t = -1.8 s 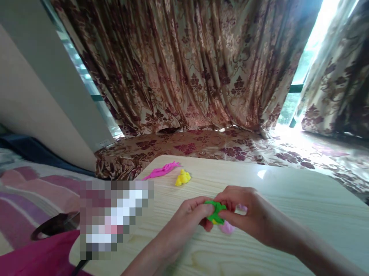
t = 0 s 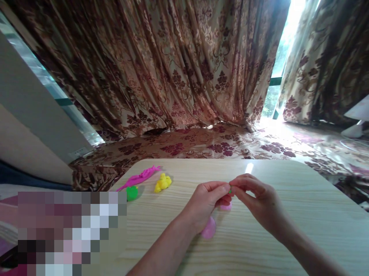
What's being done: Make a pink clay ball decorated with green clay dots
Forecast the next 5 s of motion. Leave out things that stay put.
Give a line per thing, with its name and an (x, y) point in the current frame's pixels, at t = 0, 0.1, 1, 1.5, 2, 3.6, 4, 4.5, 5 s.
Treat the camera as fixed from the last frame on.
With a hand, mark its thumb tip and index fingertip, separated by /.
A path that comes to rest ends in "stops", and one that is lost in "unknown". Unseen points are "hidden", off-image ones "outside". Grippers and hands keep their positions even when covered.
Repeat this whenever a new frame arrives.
small green clay strip: (231, 189) (230, 186) hidden hidden hidden hidden hidden hidden (197, 229)
left hand: (230, 184)/(233, 191) (229, 186)/(231, 188) (218, 176)/(238, 178) (199, 171)/(224, 164) (196, 170)/(216, 161) (188, 215)/(212, 199) (184, 208)/(205, 190) (181, 209)/(217, 204) (187, 213)/(217, 211)
right hand: (234, 188)/(231, 188) (234, 188)/(231, 188) (226, 186)/(220, 165) (205, 198)/(200, 172) (199, 191)/(199, 165) (182, 208)/(185, 179) (150, 246)/(166, 191) outside/(121, 254) (182, 195)/(183, 175)

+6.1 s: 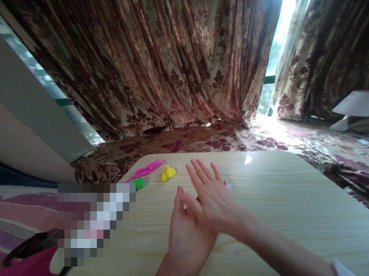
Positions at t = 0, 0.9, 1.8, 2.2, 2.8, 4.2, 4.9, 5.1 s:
small green clay strip: hidden (215, 179) hidden hidden hidden (194, 186) hidden hidden
round flattened pink clay piece: hidden (209, 205) (209, 205) (209, 205) (209, 205) (207, 200) (213, 182) (214, 182)
left hand: (187, 185)/(207, 173) (215, 182)/(218, 184) (214, 183)/(215, 191) (203, 186)/(204, 190) (205, 194)/(207, 199) (201, 186)/(202, 188) (215, 181)/(219, 182) (216, 181)/(221, 182)

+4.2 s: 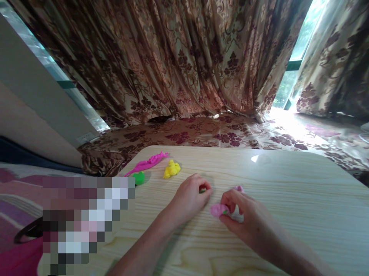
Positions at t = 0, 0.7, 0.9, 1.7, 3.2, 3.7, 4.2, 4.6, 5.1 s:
round flattened pink clay piece: (219, 210) (230, 191) (231, 192) (239, 197) (240, 195) (237, 203) (237, 192) (238, 197) (238, 196)
left hand: (211, 191)/(212, 193) (234, 191)/(238, 191) (236, 192)/(242, 192) (236, 197)/(241, 197) (241, 201)/(247, 201) (232, 193)/(236, 201) (229, 181)/(242, 192) (229, 185)/(240, 197) (234, 192)/(240, 195)
right hand: (225, 213)/(225, 210) (241, 190)/(237, 188) (240, 190)/(236, 191) (244, 187)/(243, 206) (245, 190)/(241, 200) (239, 194)/(239, 207) (243, 188)/(245, 206) (243, 191)/(243, 208) (244, 183)/(243, 203)

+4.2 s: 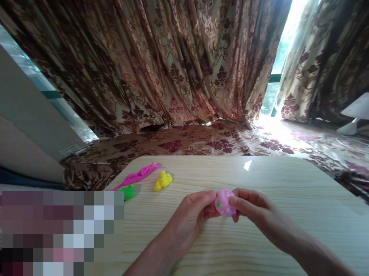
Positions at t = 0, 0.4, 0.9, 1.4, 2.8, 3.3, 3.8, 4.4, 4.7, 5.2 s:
round flattened pink clay piece: (225, 202) (227, 207) (227, 207) (224, 203) (234, 179) (234, 195) (233, 197) (234, 199) (236, 199) (239, 196)
left hand: (217, 192)/(229, 203) (217, 196)/(228, 208) (223, 203)/(229, 206) (217, 195)/(229, 199) (228, 183)/(231, 183) (222, 198)/(227, 184) (227, 198)/(228, 184) (226, 192)/(228, 185) (232, 203)/(226, 178) (235, 207)/(227, 174)
right hand: (230, 199)/(233, 217) (230, 202)/(231, 219) (232, 194)/(232, 214) (232, 191)/(231, 210) (245, 181)/(242, 180) (241, 191)/(241, 191) (239, 191)/(237, 192) (238, 192)/(237, 194) (240, 190)/(239, 192) (243, 186)/(242, 185)

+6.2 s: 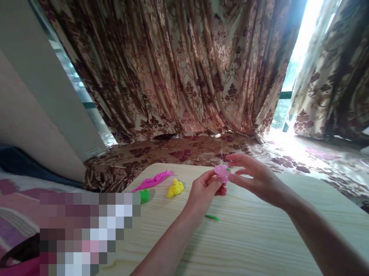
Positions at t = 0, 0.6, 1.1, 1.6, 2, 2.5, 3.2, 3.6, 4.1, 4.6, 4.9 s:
round flattened pink clay piece: (223, 170) (227, 164) (222, 168) (221, 170) (222, 167) (220, 171) (244, 204) (246, 194) (247, 205) (243, 202) (243, 204)
small pink clay cone: (224, 180) (223, 178) (223, 179) (223, 180) (223, 179) (220, 180) (233, 197) (240, 206) hidden hidden hidden
left hand: (224, 177)/(224, 171) (222, 179)/(226, 176) (222, 177)/(226, 172) (223, 177)/(225, 172) (222, 177)/(225, 173) (221, 179)/(219, 172) (243, 211)/(243, 204) (239, 206)/(237, 200) (244, 199)/(246, 200) (244, 199)/(248, 200) (243, 198)/(250, 203)
right hand: (230, 177)/(227, 160) (232, 165)/(228, 158) (227, 171)/(223, 163) (226, 170)/(223, 165) (228, 169)/(224, 162) (233, 165)/(229, 161) (250, 197)/(246, 197) (254, 190)/(247, 188) (254, 195)/(249, 194) (254, 202)/(250, 201) (254, 204)/(251, 205)

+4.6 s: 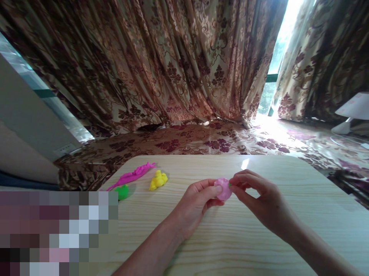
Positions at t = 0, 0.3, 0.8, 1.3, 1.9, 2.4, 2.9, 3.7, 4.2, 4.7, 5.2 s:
small green clay strip: hidden hidden hidden hidden (195, 204) (221, 205) (215, 208) (222, 198) (223, 195) (219, 196) (222, 193)
round flattened pink clay piece: (223, 189) (222, 192) (226, 189) (230, 195) (229, 223) stops
left hand: (224, 187)/(228, 187) (223, 185)/(230, 190) (224, 187)/(229, 187) (226, 189)/(231, 195) (198, 205)/(200, 208) (217, 207)/(223, 212) (221, 198)/(221, 215) (221, 203)/(221, 214) (221, 198)/(219, 212) (219, 193)/(220, 207) (223, 190)/(225, 209)
right hand: (234, 188)/(230, 188) (234, 191)/(230, 192) (234, 184)/(230, 189) (232, 187)/(228, 188) (230, 212)/(230, 218) (226, 208)/(218, 212) (228, 204)/(223, 210) (229, 201)/(224, 201) (230, 195)/(226, 197) (227, 201)/(216, 195) (228, 197)/(224, 200)

